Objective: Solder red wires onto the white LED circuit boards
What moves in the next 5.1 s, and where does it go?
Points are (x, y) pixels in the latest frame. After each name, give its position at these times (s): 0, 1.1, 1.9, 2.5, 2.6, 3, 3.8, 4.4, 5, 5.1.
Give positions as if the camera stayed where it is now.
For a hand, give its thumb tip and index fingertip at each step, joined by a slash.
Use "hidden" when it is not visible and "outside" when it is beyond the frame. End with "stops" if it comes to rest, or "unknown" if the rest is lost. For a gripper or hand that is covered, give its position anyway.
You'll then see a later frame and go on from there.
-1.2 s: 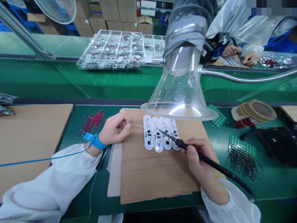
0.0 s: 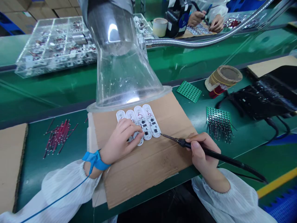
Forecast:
black soldering iron: (195, 146) (194, 147) (194, 148) (184, 148) (183, 148) (183, 148) (180, 149) (183, 150) (177, 150) (177, 151)
thin silver solder wire: (145, 131) (144, 132) (139, 133) (138, 133) (139, 133) (139, 133) (139, 135) (134, 135) (130, 141) (130, 141)
left hand: (141, 132)/(142, 134) (141, 132)/(141, 134) (134, 132)/(135, 135) (135, 133)/(135, 136) (136, 133)/(136, 136) (136, 133)/(136, 136) (136, 134)/(135, 138) (131, 137)/(134, 138) (126, 141)/(128, 144) (126, 140)/(128, 144)
right hand: (190, 141)/(187, 143) (188, 142)/(185, 142) (190, 143)/(185, 142) (179, 143)/(177, 145) (179, 143)/(177, 144) (177, 144)/(176, 144) (175, 144)/(173, 144) (180, 146)/(176, 145) (174, 145)/(171, 146) (174, 146)/(170, 147)

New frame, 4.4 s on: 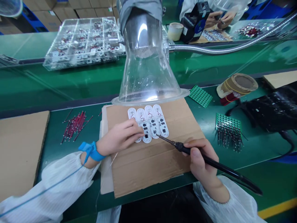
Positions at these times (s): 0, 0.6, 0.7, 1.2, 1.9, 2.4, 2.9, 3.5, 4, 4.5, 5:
black soldering iron: (191, 152) (186, 152) (186, 152) (184, 152) (182, 153) (182, 153) (185, 152) (177, 149) (177, 148) (174, 149) (173, 149)
thin silver solder wire: (144, 133) (140, 137) (140, 138) (141, 138) (141, 138) (141, 138) (138, 135) (127, 137) stops
left hand: (142, 134)/(144, 136) (136, 137)/(138, 140) (136, 137)/(138, 140) (137, 136)/(139, 140) (137, 137)/(139, 140) (137, 138)/(139, 141) (133, 135)/(137, 137) (124, 138)/(125, 141) stops
right hand: (189, 148)/(184, 147) (182, 147)/(179, 147) (181, 147)/(178, 148) (180, 148)/(176, 147) (176, 150)/(174, 148) (176, 151)/(174, 148) (180, 150)/(176, 147) (171, 145)/(169, 144) (171, 144)/(168, 144) (167, 147)/(165, 143) (165, 149)/(163, 144)

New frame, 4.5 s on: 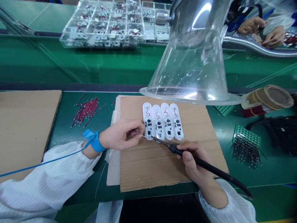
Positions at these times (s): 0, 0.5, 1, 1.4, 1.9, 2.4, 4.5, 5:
black soldering iron: (186, 155) (185, 155) (187, 155) (188, 155) (186, 154) (184, 155) outside hidden
brown cardboard sheet: (167, 141) (167, 141) (167, 141) (167, 141) (167, 141) (167, 141) hidden (162, 149)
white oval LED board: (148, 121) (148, 121) (148, 121) (148, 121) (148, 121) (148, 121) hidden (142, 122)
white oval LED board: (158, 123) (158, 123) (158, 123) (158, 123) (158, 123) (158, 123) hidden (151, 125)
white oval LED board: (168, 121) (168, 121) (168, 121) (168, 121) (168, 121) (168, 121) hidden (160, 124)
white oval LED board: (177, 122) (177, 122) (177, 122) (177, 122) (177, 122) (177, 122) hidden (170, 125)

